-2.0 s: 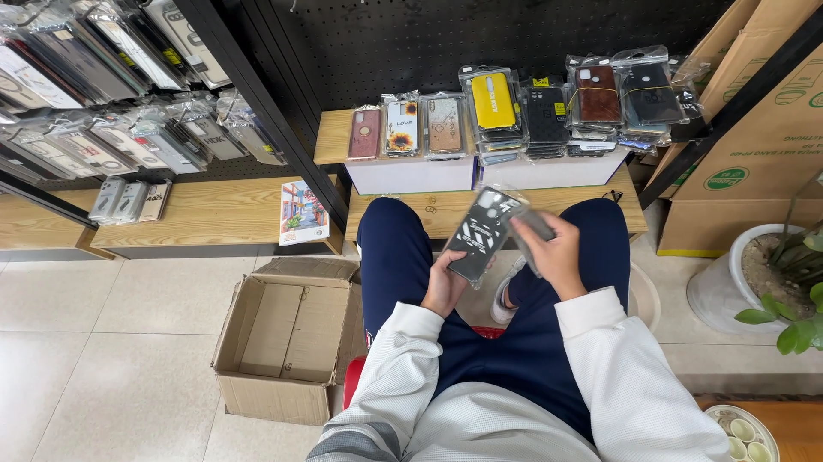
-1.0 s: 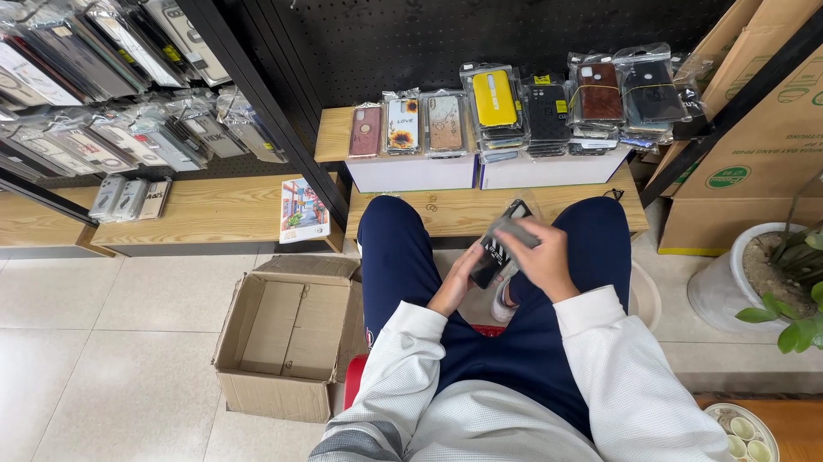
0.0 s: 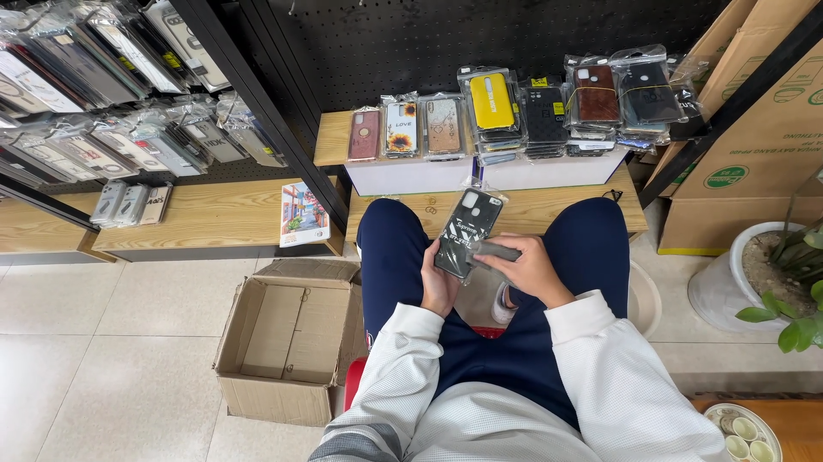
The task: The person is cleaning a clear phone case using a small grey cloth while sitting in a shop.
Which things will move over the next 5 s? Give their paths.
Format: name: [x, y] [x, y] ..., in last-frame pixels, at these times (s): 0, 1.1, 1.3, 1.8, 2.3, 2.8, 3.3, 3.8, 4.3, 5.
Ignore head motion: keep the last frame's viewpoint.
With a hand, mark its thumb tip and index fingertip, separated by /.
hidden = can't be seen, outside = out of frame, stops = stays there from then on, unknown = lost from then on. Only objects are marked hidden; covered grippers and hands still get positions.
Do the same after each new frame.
black printed phone case in clear plastic sleeve: [468, 232] [466, 233] [471, 237] [467, 233] [480, 234] [491, 241] [494, 248] [494, 247] [496, 249] [473, 235]
small grey cloth: [495, 253] [498, 244] [516, 236] [501, 246] [514, 235] [518, 234] [520, 231] [512, 236] [530, 229] [517, 235]
left hand: [440, 235]/[453, 229] [435, 236]/[454, 236] [441, 234]/[460, 231] [440, 234]/[457, 231] [457, 240]/[467, 228] [474, 247]/[475, 230] [485, 272]/[490, 235] [482, 267]/[488, 233] [478, 265]/[489, 232] [451, 246]/[460, 243]
right hand: [476, 255]/[476, 248] [483, 244]/[485, 238] [498, 229]/[502, 225] [479, 248]/[484, 239] [497, 231]/[501, 227] [505, 229]/[509, 224] [506, 227]/[510, 222] [497, 231]/[500, 227] [514, 217]/[521, 215] [497, 230]/[500, 225]

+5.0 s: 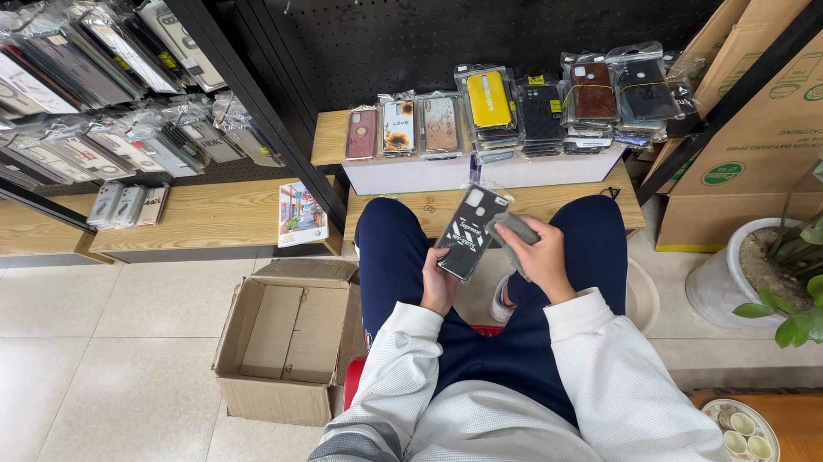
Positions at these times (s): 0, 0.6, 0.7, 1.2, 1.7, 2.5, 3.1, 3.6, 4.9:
black printed phone case in clear plastic sleeve: [471, 232] [463, 227] [462, 227] [469, 229] [472, 230] [474, 231] [473, 234] [471, 232] [491, 241]
small grey cloth: [514, 232] [498, 244] [494, 247] [506, 237] [512, 232] [515, 230] stops
left hand: [449, 244]/[458, 241] [445, 243]/[452, 239] [443, 242]/[452, 238] [449, 243]/[460, 239] [451, 243]/[462, 239] [452, 243]/[463, 241] [451, 243]/[458, 242] [451, 243]/[461, 241] [484, 266]/[486, 228]
right hand: [494, 227]/[497, 222] [475, 249]/[478, 240] [474, 252]/[476, 242] [488, 236]/[489, 230] [494, 227]/[497, 223] [499, 224]/[503, 219] [497, 224]/[501, 220] [497, 224]/[500, 219] [505, 222]/[509, 219]

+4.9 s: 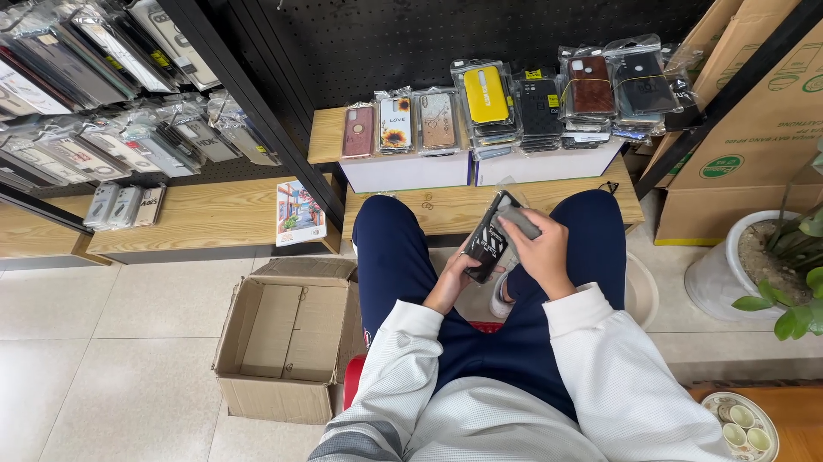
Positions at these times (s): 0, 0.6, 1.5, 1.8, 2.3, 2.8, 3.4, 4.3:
small grey cloth: [518, 226] [520, 223] [498, 237] [529, 220] stops
left hand: [483, 263]/[485, 224] [485, 266]/[491, 229] [477, 265]/[484, 232] [482, 267]/[493, 235] stops
right hand: [503, 219]/[507, 216] [505, 217]/[507, 215] [479, 235]/[483, 227] [514, 211]/[519, 209] [515, 210]/[521, 207] [513, 212]/[517, 210] stops

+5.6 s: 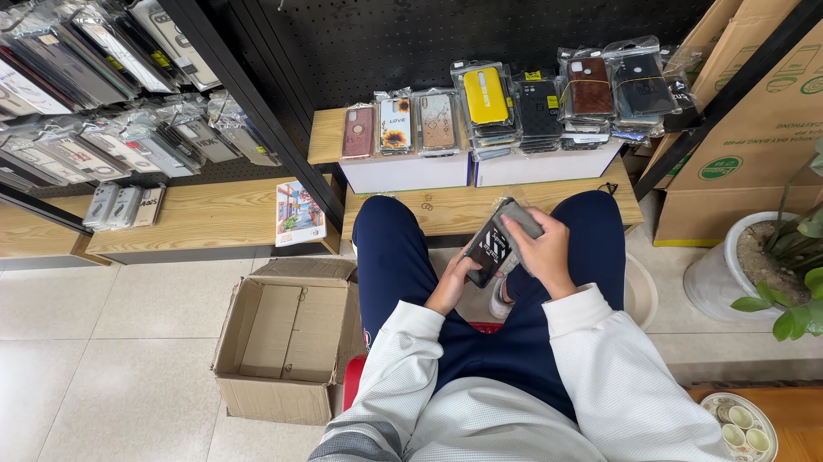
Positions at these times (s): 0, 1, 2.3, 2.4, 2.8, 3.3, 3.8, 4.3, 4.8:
small grey cloth: [518, 225] [511, 228] [507, 231] [507, 231] [507, 232] [507, 231] [506, 231] [505, 233] [499, 238]
right hand: [502, 219]/[508, 216] [495, 224]/[500, 222] [489, 228]/[494, 224] [488, 228]/[494, 224] [489, 228]/[494, 225] [488, 228]/[494, 226] [490, 228]/[493, 226] [488, 231]/[492, 226] [481, 238]/[484, 232]

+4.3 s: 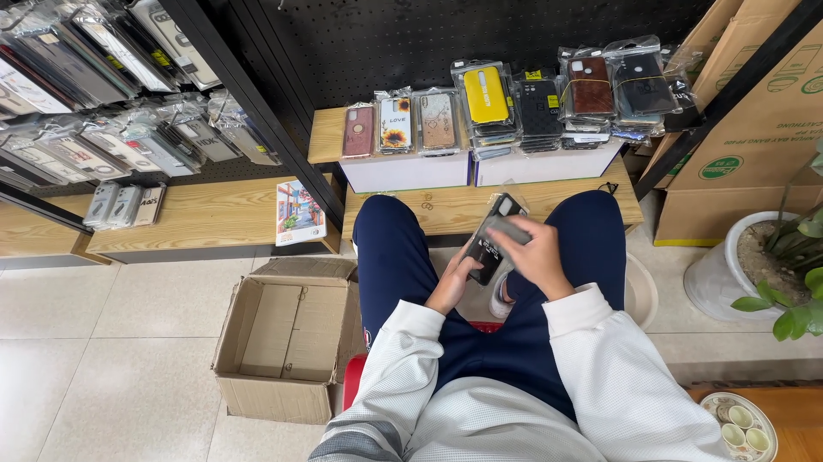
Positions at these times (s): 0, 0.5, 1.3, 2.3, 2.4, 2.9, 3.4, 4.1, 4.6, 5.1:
black printed phone case in clear plastic sleeve: [492, 240] [491, 241] [490, 240] [484, 233] [487, 234] [470, 226] [462, 227] [482, 232] [487, 237] [488, 236]
small grey cloth: [505, 232] [499, 237] [498, 238] [494, 239] [506, 230] [506, 232] [492, 243] [499, 236] stops
left hand: [481, 262]/[488, 233] [478, 264]/[483, 230] [477, 263]/[483, 230] [467, 261]/[470, 233] [469, 262]/[473, 230] [454, 245]/[463, 232] [444, 243]/[451, 242] [468, 245]/[473, 238] [480, 267]/[481, 228] [480, 251]/[480, 225]
right hand: [488, 230]/[492, 225] [482, 237]/[485, 231] [482, 236]/[485, 232] [479, 235]/[481, 229] [492, 227]/[494, 221] [486, 230]/[490, 226] [469, 243]/[473, 238] [483, 235]/[486, 227] stops

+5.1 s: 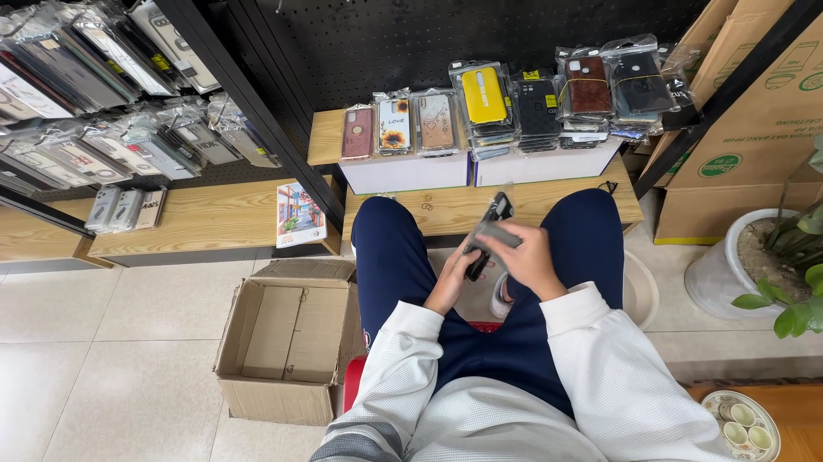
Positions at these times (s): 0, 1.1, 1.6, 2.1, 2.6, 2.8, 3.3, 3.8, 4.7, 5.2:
black printed phone case in clear plastic sleeve: [487, 236] [475, 226] [472, 226] [466, 223] [484, 230] stops
small grey cloth: [496, 237] [496, 236] [503, 232] [497, 238] [518, 223] [506, 231] stops
left hand: [479, 251]/[479, 225] [451, 231]/[468, 224] [447, 230]/[464, 223] [440, 229]/[457, 225] [459, 234]/[483, 231] [460, 238]/[486, 235] [462, 239]/[485, 233] [467, 241]/[483, 229] [464, 237]/[483, 235] [474, 247]/[482, 226]
right hand: [479, 236]/[481, 227] [483, 236]/[484, 229] [489, 234]/[492, 229] [475, 241]/[480, 233] [502, 219]/[506, 215] [487, 227]/[493, 221] stops

